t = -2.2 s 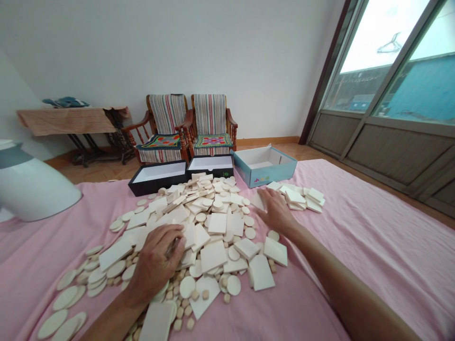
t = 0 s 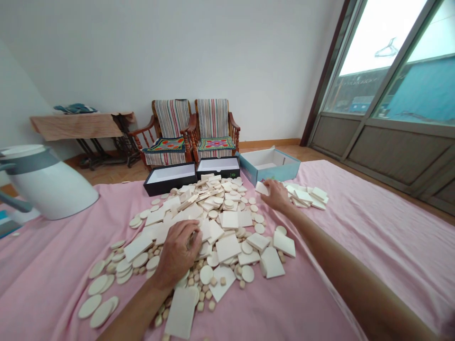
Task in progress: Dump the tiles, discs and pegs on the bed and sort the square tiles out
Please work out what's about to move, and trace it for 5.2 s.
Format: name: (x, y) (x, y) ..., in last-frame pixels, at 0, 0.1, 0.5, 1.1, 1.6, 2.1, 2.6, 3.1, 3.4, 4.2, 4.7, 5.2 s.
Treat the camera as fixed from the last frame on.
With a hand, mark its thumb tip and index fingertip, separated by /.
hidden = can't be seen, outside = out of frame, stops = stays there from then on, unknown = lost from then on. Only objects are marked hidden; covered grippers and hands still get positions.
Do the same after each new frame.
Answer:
square wooden tile: (262, 189) (273, 190) hidden hidden hidden hidden hidden hidden hidden hidden hidden hidden
square wooden tile: (284, 243) (284, 243) (284, 241) (287, 228) (291, 212) stops
square wooden tile: (230, 220) (230, 220) (230, 220) (230, 220) (229, 218) (276, 191) hidden hidden hidden hidden hidden hidden
square wooden tile: (245, 219) (245, 219) (245, 219) (245, 219) (245, 219) (245, 219) (243, 220) (279, 191) hidden hidden hidden hidden
right hand: (263, 195)/(263, 185) (272, 196)/(272, 186) (292, 254)/(284, 240) (263, 207)/(261, 199) (230, 228)/(231, 212) (274, 195)/(282, 184) (248, 226)/(245, 213) (283, 190)/(283, 190) (267, 192)/(267, 187) (251, 201)/(254, 189) (245, 211)/(241, 201) (247, 207)/(246, 193)

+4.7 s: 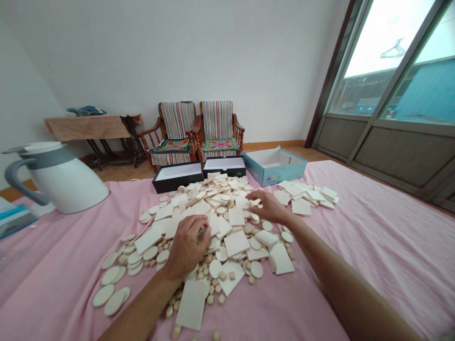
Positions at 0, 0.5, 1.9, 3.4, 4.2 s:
right hand: (253, 208)/(248, 198) (254, 204)/(254, 190) (263, 199)/(259, 190) (240, 234)/(234, 222) (264, 223)/(268, 219)

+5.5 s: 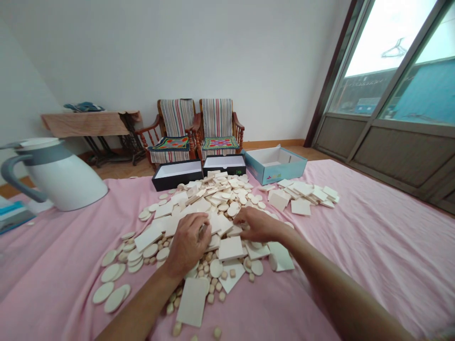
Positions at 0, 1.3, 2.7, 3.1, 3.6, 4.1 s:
pile of wooden tiles, discs and pegs: (214, 226) (214, 226) (208, 235) (207, 230) (207, 223) (206, 228)
left hand: (209, 226)/(210, 226) (209, 226)/(210, 225) (181, 229)/(183, 226) (174, 229)/(177, 225) (174, 231)/(177, 227) (162, 226)/(165, 222)
right hand: (243, 234)/(237, 229) (237, 208)/(246, 201) outside/(180, 330) (188, 292)/(187, 287) (206, 238)/(207, 234) (174, 329)/(176, 295)

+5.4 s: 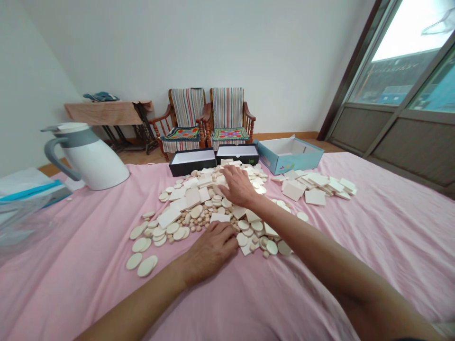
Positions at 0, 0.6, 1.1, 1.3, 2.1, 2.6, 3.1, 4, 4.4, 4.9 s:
left hand: (237, 248)/(236, 247) (194, 218)/(196, 217) (173, 260)/(178, 262) (161, 240)/(161, 239) (161, 265)/(168, 227) (169, 235)/(179, 212) (130, 216)/(127, 204) (92, 278)/(87, 254) (89, 280)/(85, 255) (89, 280)/(89, 255)
right hand: (220, 185)/(220, 172) (238, 220)/(231, 210) (241, 219)/(233, 211) (242, 218)/(234, 210) (230, 234)/(224, 232) (181, 240)/(179, 235) (179, 219)/(175, 218) (150, 226)/(153, 208) (142, 219)/(149, 205) (138, 222)/(141, 208)

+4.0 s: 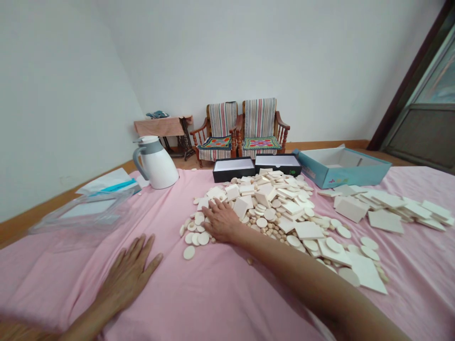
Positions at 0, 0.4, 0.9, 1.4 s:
right hand: (202, 223)/(203, 208) (196, 216)/(199, 204) (192, 219)/(193, 206) (231, 231)/(226, 219)

